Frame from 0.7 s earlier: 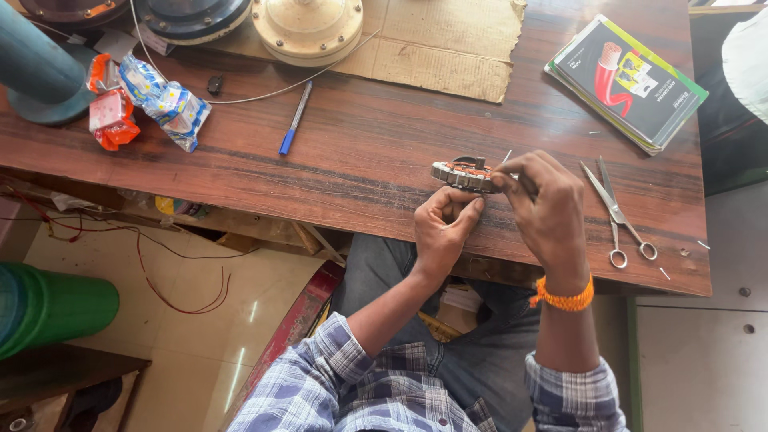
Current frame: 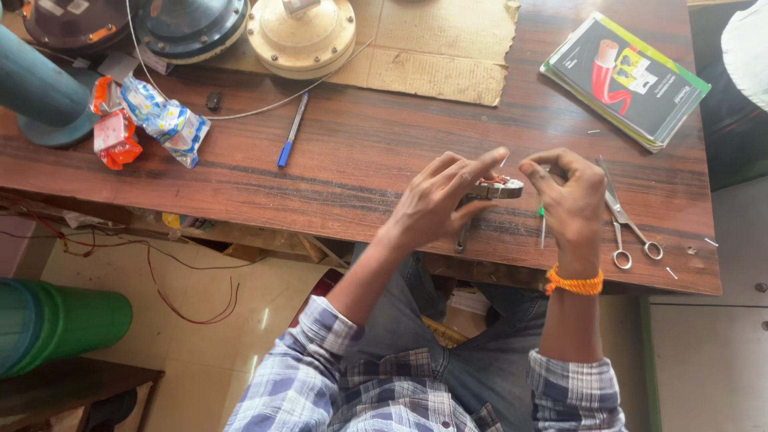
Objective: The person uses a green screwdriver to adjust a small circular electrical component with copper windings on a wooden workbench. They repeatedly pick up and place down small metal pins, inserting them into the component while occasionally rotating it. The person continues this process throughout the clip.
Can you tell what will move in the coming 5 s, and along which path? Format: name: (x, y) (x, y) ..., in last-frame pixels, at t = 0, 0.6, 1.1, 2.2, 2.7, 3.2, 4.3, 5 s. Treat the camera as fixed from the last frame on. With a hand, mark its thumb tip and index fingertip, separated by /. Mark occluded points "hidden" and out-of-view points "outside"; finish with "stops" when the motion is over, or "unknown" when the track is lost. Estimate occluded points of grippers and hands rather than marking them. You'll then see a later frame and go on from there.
round motor stator with copper windings and shaft: (482, 187) (481, 187) (475, 182) (482, 188) (478, 185) (464, 178) (479, 187) (478, 187)
left hand: (495, 211)/(499, 157) (483, 206)/(496, 177) (485, 221)/(482, 217) (492, 210)/(507, 159) (474, 211)/(496, 192) (474, 207)/(470, 205) (474, 208)/(510, 145) (475, 207)/(508, 150)
right hand: (520, 166)/(526, 165) (495, 221)/(496, 217) (503, 233)/(507, 229) (518, 198)/(522, 195) (483, 221)/(482, 217) (486, 180)/(493, 178) (510, 195)/(516, 192) (517, 191)/(520, 192)

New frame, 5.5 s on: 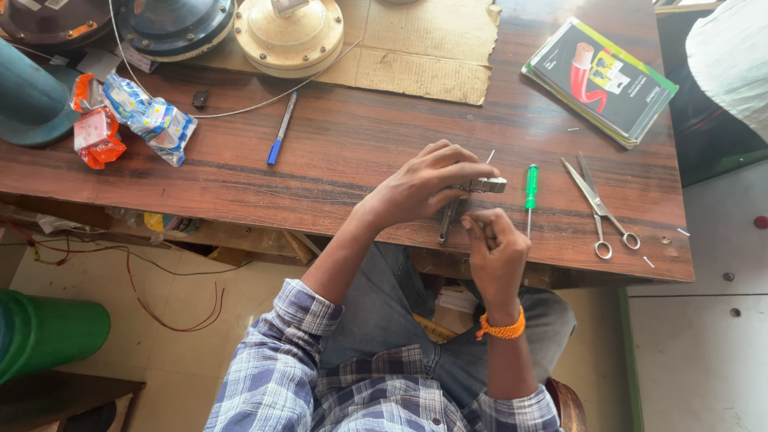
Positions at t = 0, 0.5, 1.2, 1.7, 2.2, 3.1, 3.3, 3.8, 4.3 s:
left hand: (465, 200)/(491, 178) (467, 212)/(464, 205) (467, 199)/(463, 188) (464, 202)/(493, 146) (461, 207)/(484, 194) (457, 192)/(457, 193) (475, 201)/(473, 163) (462, 200)/(488, 147) (454, 195)/(474, 137)
right hand: (468, 218)/(472, 221) (487, 220)/(491, 215) (494, 160)/(497, 159) (492, 189)/(494, 186) (462, 226)/(464, 223) (480, 152)/(484, 151) (493, 159)/(497, 157) (487, 192)/(490, 189) (452, 216)/(451, 211)

